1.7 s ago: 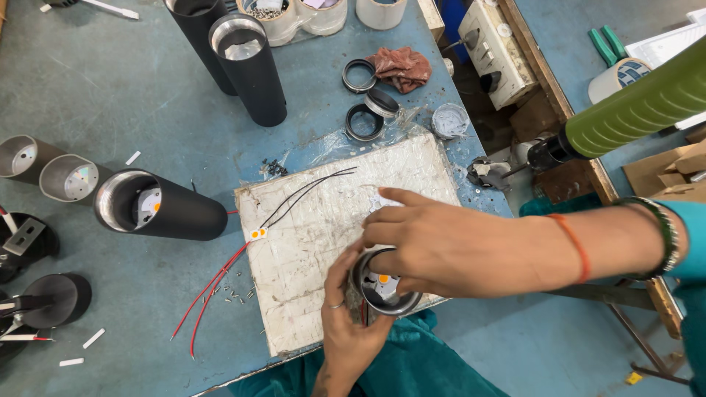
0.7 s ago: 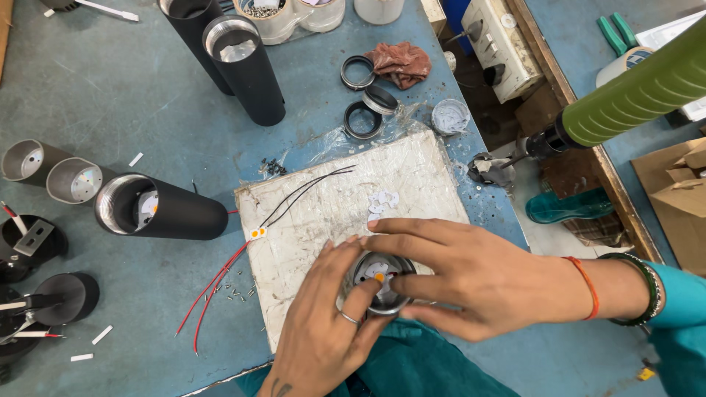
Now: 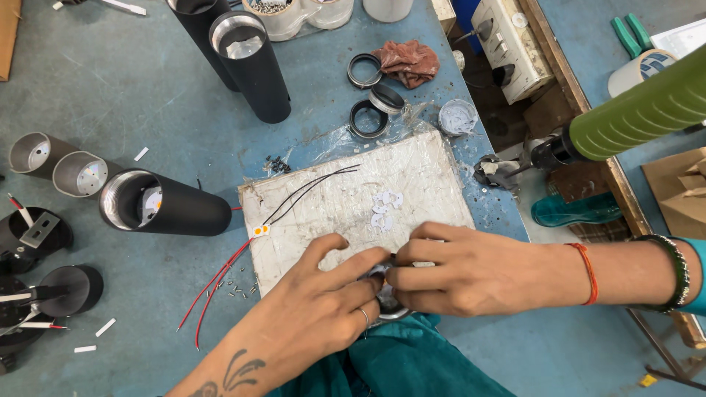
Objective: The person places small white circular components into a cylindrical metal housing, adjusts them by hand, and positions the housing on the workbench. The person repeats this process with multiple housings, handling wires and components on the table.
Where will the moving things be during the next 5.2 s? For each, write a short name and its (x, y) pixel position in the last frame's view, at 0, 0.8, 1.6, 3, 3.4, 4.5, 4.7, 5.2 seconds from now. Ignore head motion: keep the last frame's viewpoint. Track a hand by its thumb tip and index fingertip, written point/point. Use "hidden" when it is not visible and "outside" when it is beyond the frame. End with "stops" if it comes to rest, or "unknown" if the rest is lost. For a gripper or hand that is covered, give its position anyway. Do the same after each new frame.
grey cylindrical metal housing: (386, 293) (380, 286) (387, 286) (385, 306) (371, 297) (313, 300) (312, 305) (319, 286)
small white plastic disc: (379, 276) (378, 277) hidden (371, 305) (367, 289) (314, 294) (315, 299) (324, 283)
left hand: (354, 316)/(353, 313) (349, 315)/(351, 305) (364, 310)/(364, 304) (361, 378)/(352, 356) (354, 342)/(355, 323) (273, 365)/(304, 338) (279, 371)/(302, 344) (292, 342)/(319, 315)
right hand: (427, 309)/(409, 296) (409, 297)/(410, 294) (410, 292)/(424, 287) (377, 308)/(373, 280) (430, 278)/(420, 263) (348, 312)/(347, 278) (347, 299)/(343, 305) (347, 299)/(346, 318)

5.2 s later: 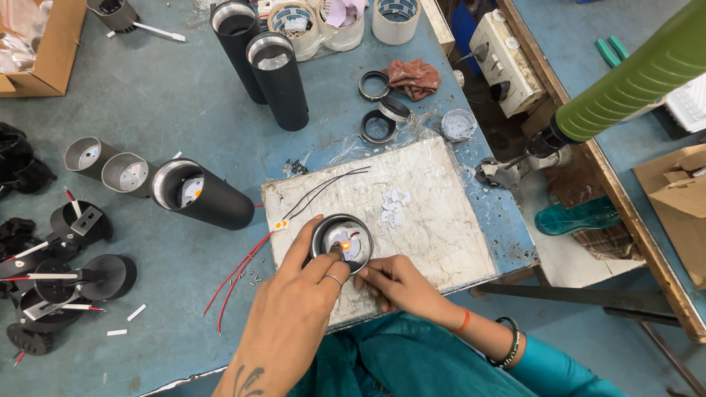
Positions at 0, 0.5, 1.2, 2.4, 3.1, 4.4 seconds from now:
grey cylindrical metal housing: (342, 245) (352, 244) (354, 245) (356, 248) (347, 242) (351, 245)
left hand: (319, 292)/(342, 269) (336, 285)/(348, 267) (337, 276)/(347, 262) (340, 276)/(359, 261) (370, 267)/(309, 231) (357, 257)/(323, 222)
right hand: (363, 274)/(361, 292) (407, 246)/(394, 239) (359, 233)/(351, 224) (358, 234)/(356, 223) (365, 237)/(367, 225) (359, 216)/(356, 208)

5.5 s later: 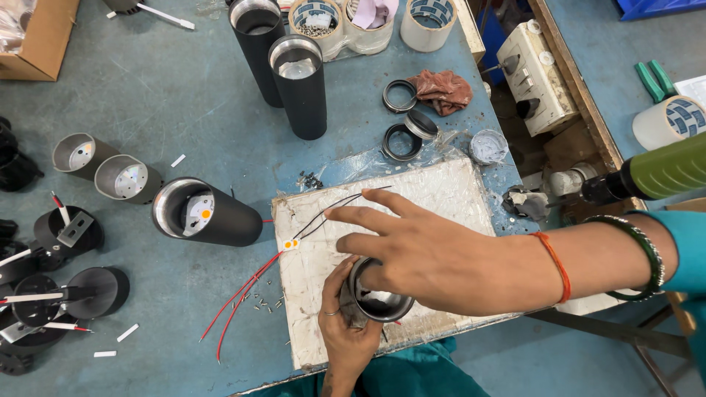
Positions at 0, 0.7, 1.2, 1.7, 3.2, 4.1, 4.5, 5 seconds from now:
right hand: (398, 288)/(386, 279) (393, 281)/(392, 271) (393, 290)/(390, 274) (398, 283)/(383, 268) (393, 281)/(388, 275) (394, 286)/(387, 279) (386, 280)/(381, 270) (387, 283)/(368, 266)

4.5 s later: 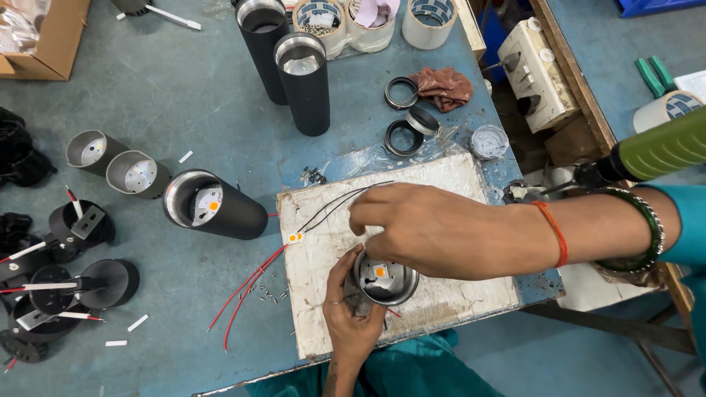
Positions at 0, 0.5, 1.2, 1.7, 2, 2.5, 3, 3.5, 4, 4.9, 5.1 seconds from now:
grey cylindrical metal housing: (383, 278) (383, 280) (396, 283) (410, 289) (409, 288) (410, 288) (414, 292) (409, 279) (387, 281) stops
small white plastic disc: hidden hidden hidden hidden hidden hidden hidden hidden hidden (428, 229) (445, 241)
left hand: (386, 291)/(353, 253) (388, 296)/(354, 256) (412, 335)/(358, 308) (390, 313)/(397, 294) (388, 315)/(396, 293) (391, 315)/(403, 297) (396, 322)/(402, 305) (395, 317)/(390, 286) (396, 302)/(344, 257) (390, 313)/(343, 269) (399, 299)/(364, 254)
right hand: (387, 262)/(383, 254) (388, 266)/(370, 250) (406, 259)/(369, 241) (408, 264)/(376, 242) (404, 264)/(377, 241) (401, 270)/(381, 247) (406, 269)/(395, 252) (448, 307)/(411, 265) (429, 332)/(403, 274) (442, 248)/(423, 225) (457, 259)/(440, 227)

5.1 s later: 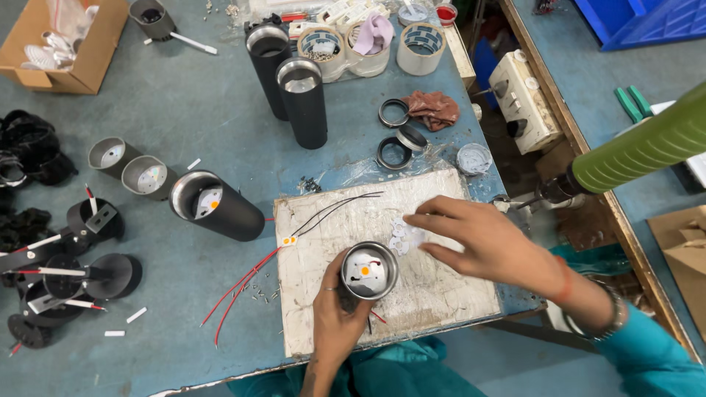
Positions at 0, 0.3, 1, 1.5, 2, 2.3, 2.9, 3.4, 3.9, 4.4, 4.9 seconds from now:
small white plastic disc: (414, 235) (387, 285) (361, 280) (363, 277) (364, 277) (365, 277) (365, 276) (368, 269) (373, 269) (375, 270) (378, 261)
left hand: (377, 294)/(346, 251) (377, 306)/(359, 255) (369, 305)/(353, 250) (367, 302)/(354, 248) (368, 302)/(354, 248) (368, 302)/(354, 249) (367, 304)/(357, 249) (360, 316)/(364, 294) (359, 308)/(361, 290) (361, 309)/(361, 294) (368, 303)/(370, 272)
right hand: (424, 252)/(409, 222) (403, 305)/(373, 270) (376, 278)/(357, 268) (377, 281)/(366, 265) (380, 280)/(365, 265) (382, 278)/(368, 264) (383, 287)/(361, 264) (403, 320)/(386, 273) (405, 318)/(387, 276) (405, 311)/(388, 271) (402, 309)/(389, 264)

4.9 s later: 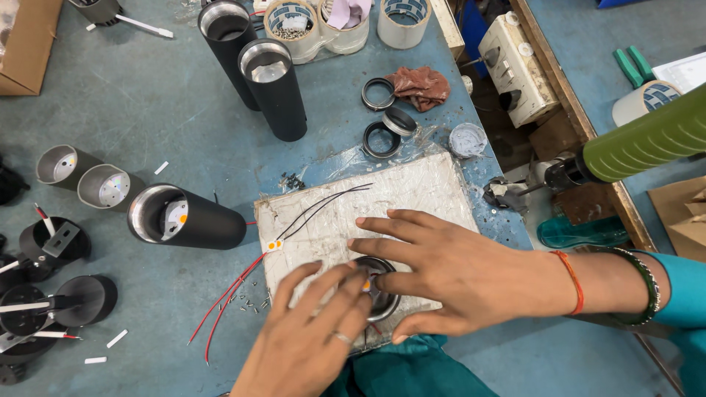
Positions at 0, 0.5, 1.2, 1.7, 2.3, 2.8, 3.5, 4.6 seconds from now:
grey cylindrical metal housing: (372, 289) (369, 303) (367, 301) (370, 298) stops
small white plastic disc: (370, 287) (366, 304) (362, 309) (361, 302) (362, 298) (363, 299) (368, 304) (372, 294)
left hand: (362, 330)/(361, 297) (375, 327)/(335, 253) (374, 331)/(336, 258) (373, 327)/(337, 259) (372, 322)/(341, 260) (371, 325)/(343, 262) (375, 327)/(343, 272) (376, 327)/(337, 263)
right hand: (400, 343)/(382, 287) (389, 328)/(374, 296) (380, 311)/(368, 297) (382, 303)/(358, 295) (381, 309)/(358, 289) (379, 311)/(361, 292) (380, 306)/(370, 298) (394, 311)/(375, 287)

